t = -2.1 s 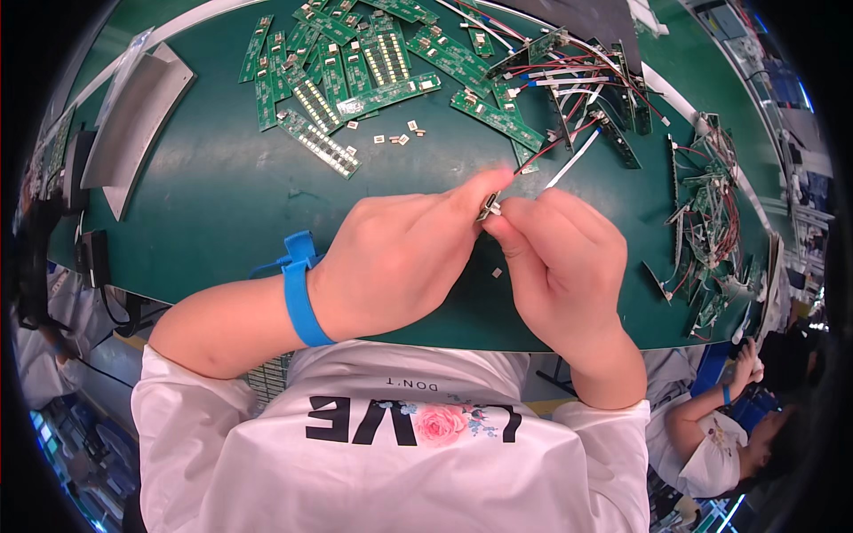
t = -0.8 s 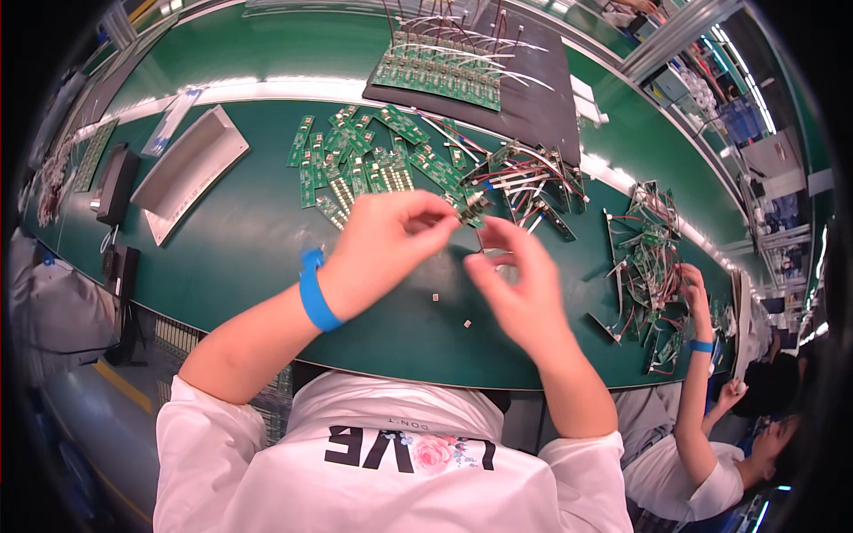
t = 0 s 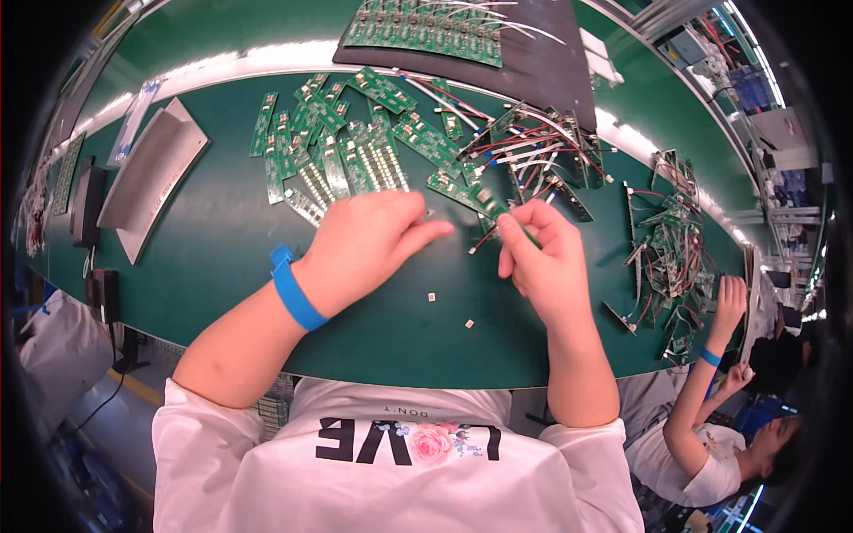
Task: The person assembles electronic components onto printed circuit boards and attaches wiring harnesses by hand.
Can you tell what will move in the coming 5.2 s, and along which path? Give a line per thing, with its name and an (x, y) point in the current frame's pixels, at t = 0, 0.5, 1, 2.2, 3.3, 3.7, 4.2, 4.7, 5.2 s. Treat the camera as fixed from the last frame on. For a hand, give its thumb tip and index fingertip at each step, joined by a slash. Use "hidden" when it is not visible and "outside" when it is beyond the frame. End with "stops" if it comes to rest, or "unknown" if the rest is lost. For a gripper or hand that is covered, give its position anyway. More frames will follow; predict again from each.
green LED circuit board: (504, 217) (456, 309) (460, 284) (468, 256) (454, 260) (456, 262) (451, 263) (442, 246) (441, 235)
green circuit board with ribbon cables and wires: hidden hidden (519, 188) (517, 274) (514, 279) (511, 279) (502, 286) (497, 280) (489, 268)
left hand: (432, 232)/(407, 223) (437, 325)/(442, 312) (442, 310)/(444, 290) (447, 277)/(459, 250) (440, 273)/(459, 250) (441, 276)/(461, 252) (447, 278)/(465, 254) (429, 254)/(437, 236) (427, 242)/(438, 212)
right hand: (513, 209)/(513, 214) (468, 285)/(460, 302) (525, 157)/(522, 152) (491, 279)/(489, 259) (489, 278)/(493, 273) (482, 278)/(486, 275) (476, 279)/(484, 276) (536, 268)/(521, 246) (494, 288)/(508, 279)

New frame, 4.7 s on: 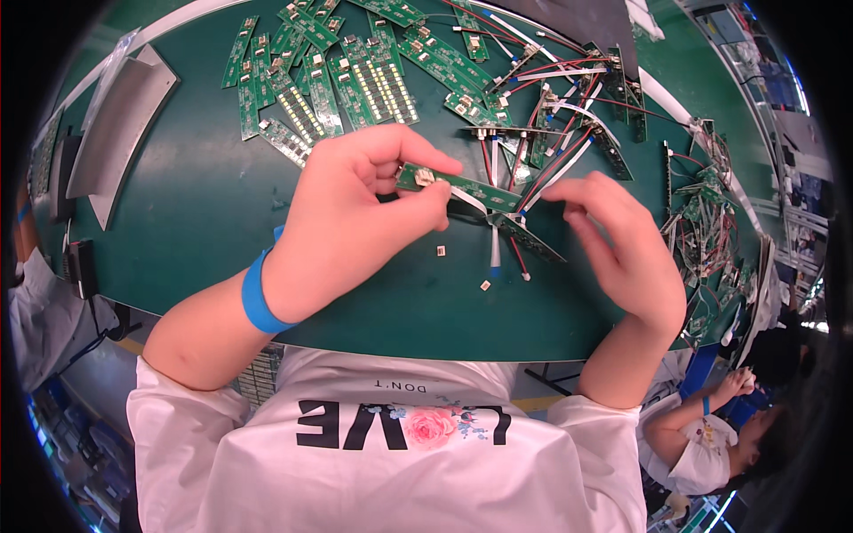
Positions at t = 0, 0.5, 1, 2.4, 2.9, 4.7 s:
green LED circuit board: (460, 188) (461, 172) (443, 162) (443, 195) (452, 215) (473, 252)
green circuit board with ribbon cables and wires: (528, 237) (514, 219) (621, 226) (502, 237) (538, 246) (539, 268)
left hand: (441, 198)/(453, 174) (440, 181)/(457, 143) (424, 176)/(438, 146) (446, 213)/(464, 142) (449, 227)/(480, 185) (472, 251)/(510, 191)
right hand: (570, 225)/(555, 196) (519, 245)/(536, 235) (621, 231)/(621, 213) (609, 210)/(596, 150) (513, 295)/(523, 266) (571, 253)/(545, 206)

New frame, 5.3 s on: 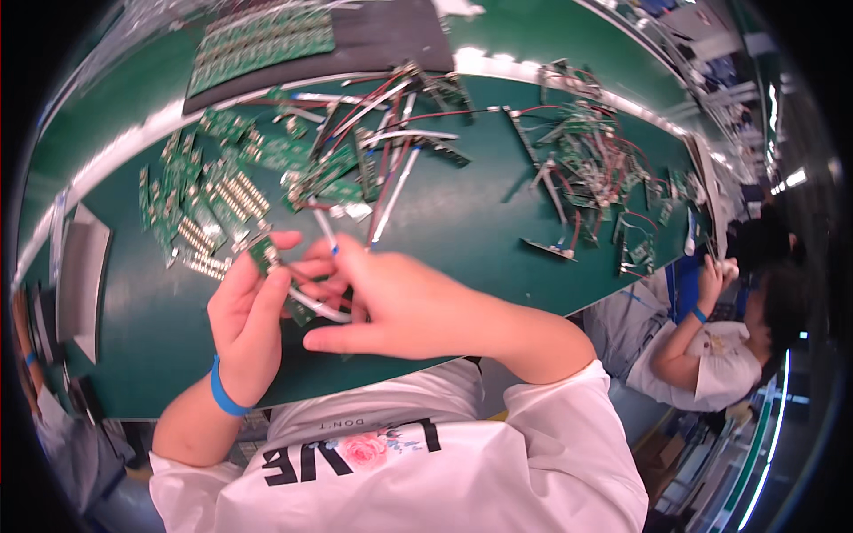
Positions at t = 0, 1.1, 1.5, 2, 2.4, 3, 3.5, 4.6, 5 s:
green LED circuit board: (208, 264) hidden hidden (225, 277) (258, 254) (322, 278) (321, 256) (307, 286) (308, 293)
green circuit board with ribbon cables and wires: (324, 175) (324, 175) (324, 175) (324, 175) (324, 175) (324, 175) (324, 175) (324, 175) (342, 118)
left hand: (284, 277)/(301, 238) (250, 240)/(236, 212) (237, 224)/(238, 207) (221, 288)/(216, 261) (256, 303)/(263, 292) (279, 286)/(272, 262) (276, 270)/(292, 239) (290, 311)/(290, 296) (292, 314)/(294, 299)
right hand: (317, 335)/(320, 260) (363, 321)/(351, 277) (352, 280)/(334, 208) (329, 355)/(283, 290) (311, 245)/(280, 219) (328, 283)/(324, 286) (330, 253)/(325, 269) (404, 151)/(387, 152) (434, 132)/(398, 133)

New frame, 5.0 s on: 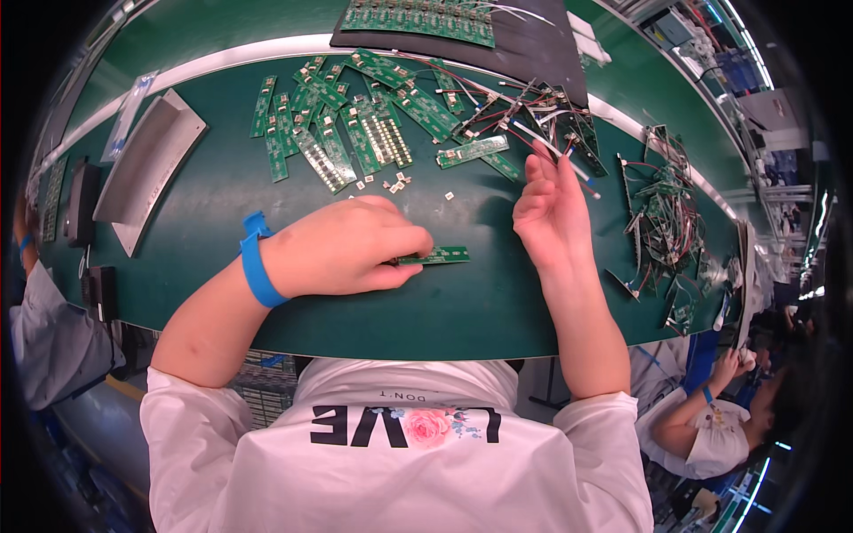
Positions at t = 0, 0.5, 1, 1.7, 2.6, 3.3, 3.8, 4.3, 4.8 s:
green LED circuit board: (432, 256) (426, 263) (426, 209) (422, 189) (431, 179) (419, 172) (422, 174) (423, 173) (446, 206)
green circuit board with ribbon cables and wires: (513, 115) (506, 260) (466, 224) (464, 202) (482, 197) (494, 204) (475, 204) (484, 206) (450, 226)
left hand: (408, 271)/(417, 257) (408, 277)/(419, 263) (407, 230)/(415, 209) (406, 217)/(410, 193) (405, 199)/(409, 174) (407, 189)/(405, 167) (403, 192)/(407, 168) (404, 192)/(407, 169) (420, 228)/(428, 198)
right hand: (566, 155)/(535, 144) (521, 170)/(510, 198) (547, 162)/(526, 173) (544, 188)/(522, 203) (549, 178)/(539, 169) (545, 177)/(561, 157) (534, 201)/(564, 177) (546, 190)/(549, 172) (534, 220)/(531, 212)

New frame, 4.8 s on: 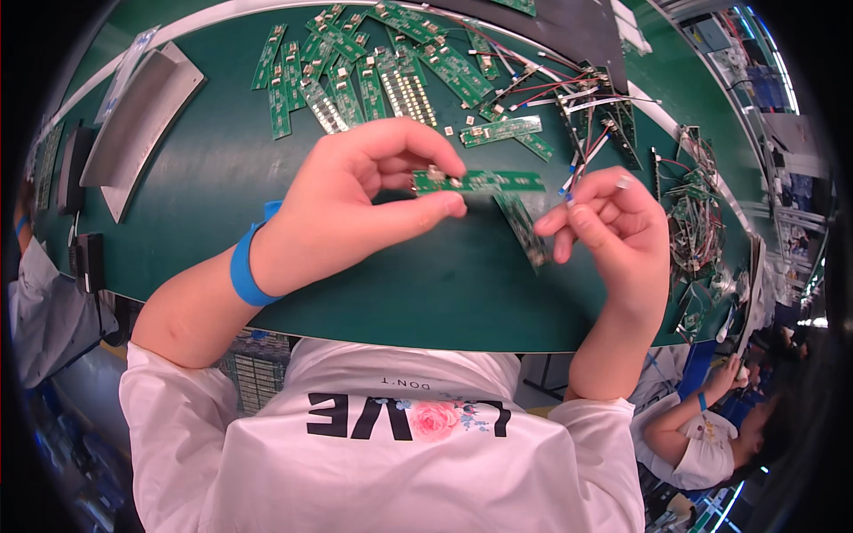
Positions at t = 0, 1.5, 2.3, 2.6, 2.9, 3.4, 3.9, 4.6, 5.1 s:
green LED circuit board: (477, 183) (476, 210) (478, 210) (478, 210) (476, 210) (476, 208) (472, 207) (479, 214) (485, 195)
green circuit board with ribbon cables and wires: (522, 229) (498, 198) (495, 198) (495, 198) (494, 198) (481, 196) (478, 195) (475, 188) (482, 243)
left hand: (443, 206)/(456, 170) (457, 227)/(481, 194) (456, 228)/(481, 197) (456, 226)/(479, 194) (456, 229)/(479, 196) (458, 228)/(479, 190) (461, 227)/(472, 183) (454, 225)/(465, 167) (466, 217)/(480, 157)
right hand: (575, 211)/(572, 200) (500, 220)/(505, 218) (492, 222)/(507, 218) (491, 222)/(505, 218) (490, 220)/(503, 218) (486, 221)/(496, 218) (482, 221)/(500, 214) (473, 220)/(493, 207) (485, 200)/(501, 195)

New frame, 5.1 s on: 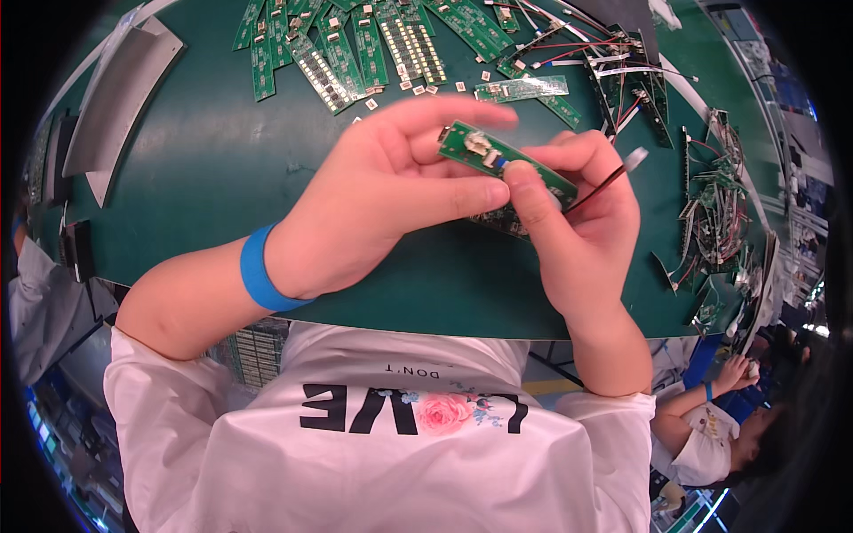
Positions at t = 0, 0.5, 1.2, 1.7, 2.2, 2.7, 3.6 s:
green LED circuit board: (508, 163) (466, 134) (485, 154) (506, 181) (763, 193) hidden hidden
green circuit board with ribbon cables and wires: (501, 220) (516, 166) (499, 194) (526, 173) (726, 241) hidden hidden
green LED circuit board: (426, 51) (426, 51) (426, 51) (426, 51) (426, 51) (445, 58) (551, 148)
left hand: (484, 188)/(502, 116) (463, 153)/(492, 130) (457, 178)/(502, 114) (463, 198)/(518, 143) (373, 83)/(382, 28) (419, 89)/(442, 44) (458, 173)/(484, 108)
right hand: (507, 169)/(527, 164) (650, 158)/(577, 120) (509, 176)/(514, 163) (501, 199)/(514, 190) (778, 215)/(769, 207) (682, 170)/(708, 149) (523, 163)/(518, 139)

